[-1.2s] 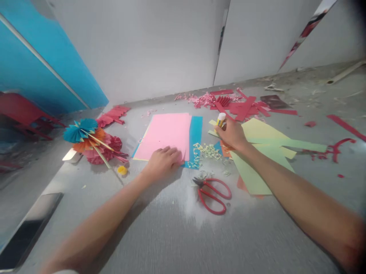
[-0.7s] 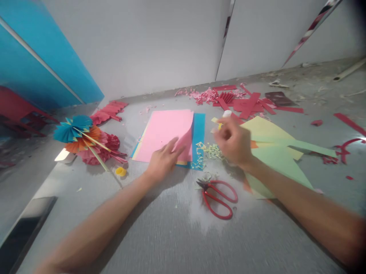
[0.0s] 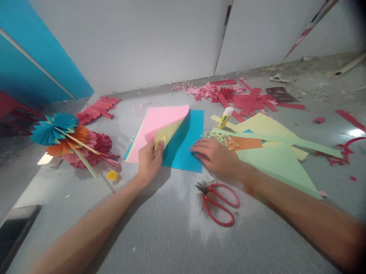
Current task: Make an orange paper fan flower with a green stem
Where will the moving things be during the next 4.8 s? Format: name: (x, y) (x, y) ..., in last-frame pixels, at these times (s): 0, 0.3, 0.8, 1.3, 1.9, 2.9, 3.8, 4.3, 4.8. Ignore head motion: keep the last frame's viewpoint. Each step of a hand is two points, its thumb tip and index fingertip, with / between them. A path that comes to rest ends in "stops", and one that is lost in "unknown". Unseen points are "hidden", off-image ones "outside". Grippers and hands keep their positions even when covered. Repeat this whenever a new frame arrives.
left hand: (162, 142)/(161, 150) (160, 140)/(155, 156) (168, 141)/(162, 155) (174, 150)/(166, 162) (167, 150)/(169, 136) (184, 162)/(183, 150) (182, 157)/(180, 149) (173, 155)/(180, 148) (184, 159)/(183, 153)
right hand: (196, 154)/(189, 152) (191, 156)/(185, 150) (187, 153)/(189, 143) (194, 149)/(196, 140) (197, 146)/(196, 137) (196, 151)/(192, 141) (192, 151)/(194, 152) (192, 153)/(194, 147) (193, 153)/(190, 146)

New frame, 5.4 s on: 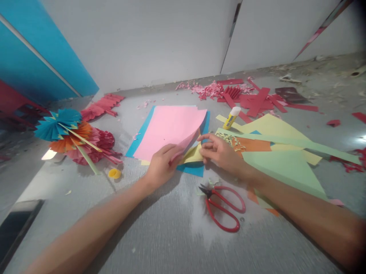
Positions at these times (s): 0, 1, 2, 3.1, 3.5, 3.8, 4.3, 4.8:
left hand: (180, 154)/(185, 151) (190, 164)/(188, 155) (175, 151)/(176, 154) (189, 168)/(189, 156) (166, 144)/(161, 152) (177, 151)/(180, 152) (182, 157)/(181, 155) (187, 162)/(189, 160)
right hand: (199, 150)/(198, 143) (195, 155)/(192, 145) (198, 150)/(199, 141) (213, 133)/(208, 133) (199, 150)/(193, 146) (207, 140)/(201, 134) (198, 147)/(193, 147) (200, 147)/(199, 148)

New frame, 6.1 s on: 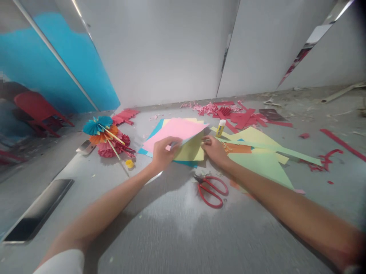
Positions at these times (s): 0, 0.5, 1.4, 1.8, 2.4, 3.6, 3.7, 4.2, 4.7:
stack of coloured paper with pink top sheet: (174, 135) (174, 146) stops
light blue paper sheet: (183, 145) (218, 185) (175, 236) (175, 230) (176, 218) (169, 237) (168, 238) (168, 233) (167, 232)
left hand: (179, 143)/(181, 143) (241, 269)/(240, 257) outside outside/(127, 271) (112, 271)/(122, 263) (110, 273)/(121, 267) (110, 272)/(121, 268) (112, 269)/(123, 263) (113, 268)/(122, 265)

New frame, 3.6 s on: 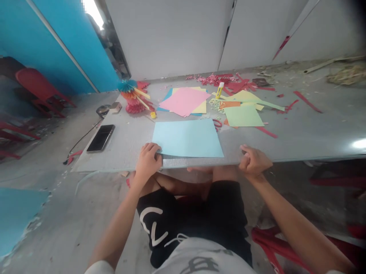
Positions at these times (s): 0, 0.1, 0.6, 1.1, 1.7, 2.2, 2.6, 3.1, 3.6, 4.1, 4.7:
light blue paper sheet: (186, 139) (186, 139) (186, 136) (186, 136) (189, 137) (194, 147) (196, 145) (209, 158) (197, 171) (201, 163) (199, 164)
left hand: (156, 155)/(162, 152) (156, 155)/(162, 152) (157, 153)/(162, 151) (157, 153)/(162, 152) (161, 153)/(165, 152) (161, 154)/(159, 147) (175, 145)/(176, 133) (194, 153)/(194, 149) (181, 166)/(180, 161) (199, 167)/(194, 155) (182, 161)/(179, 151)
right hand: (245, 155)/(241, 147) (245, 155)/(241, 147) (245, 150)/(242, 146) (246, 150)/(240, 146) (241, 149)/(239, 144) (223, 157)/(222, 155) (215, 136)/(214, 131) (219, 112)/(215, 98) (212, 154)/(253, 126) (207, 155)/(228, 126) (202, 160)/(205, 148)

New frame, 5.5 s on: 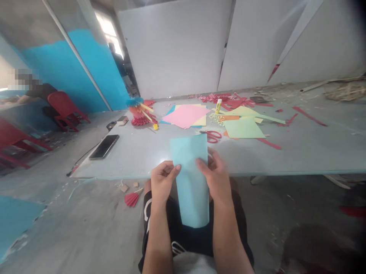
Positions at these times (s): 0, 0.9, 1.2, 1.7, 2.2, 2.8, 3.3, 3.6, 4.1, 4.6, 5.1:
light blue paper sheet: (192, 179) (192, 182) (191, 183) (188, 189) (186, 193) (187, 193) (188, 196) (189, 195) (184, 151) stops
left hand: (181, 165)/(179, 166) (178, 150)/(179, 151) (179, 146)/(177, 150) (183, 151)/(180, 153) (181, 150)/(177, 155) (180, 151)/(177, 153) (179, 149)/(175, 151) (179, 146)/(175, 149) (177, 118)/(173, 122) (176, 124)/(174, 127) (175, 122)/(173, 123)
right hand: (196, 158)/(199, 150) (195, 153)/(195, 149) (193, 145)/(193, 141) (191, 152)/(192, 146) (191, 151)/(194, 150) (190, 151)/(194, 151) (197, 145)/(199, 154) (200, 141)/(203, 151) (192, 111)/(196, 118) (191, 117)/(195, 123) (190, 116)/(193, 123)

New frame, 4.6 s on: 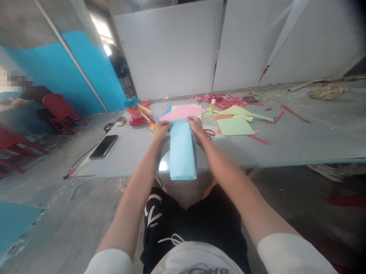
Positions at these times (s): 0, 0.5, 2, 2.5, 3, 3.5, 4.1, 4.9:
light blue paper sheet: (182, 150) (181, 150) (184, 154) (186, 160) (189, 161) (185, 162) (184, 161) (182, 156)
right hand: (187, 117)/(190, 122) (186, 116)/(189, 122) (184, 119)/(186, 124) (180, 124)/(181, 128) (178, 126)/(181, 131) (178, 127)/(180, 132) (176, 127)/(178, 134) (179, 124)/(181, 129)

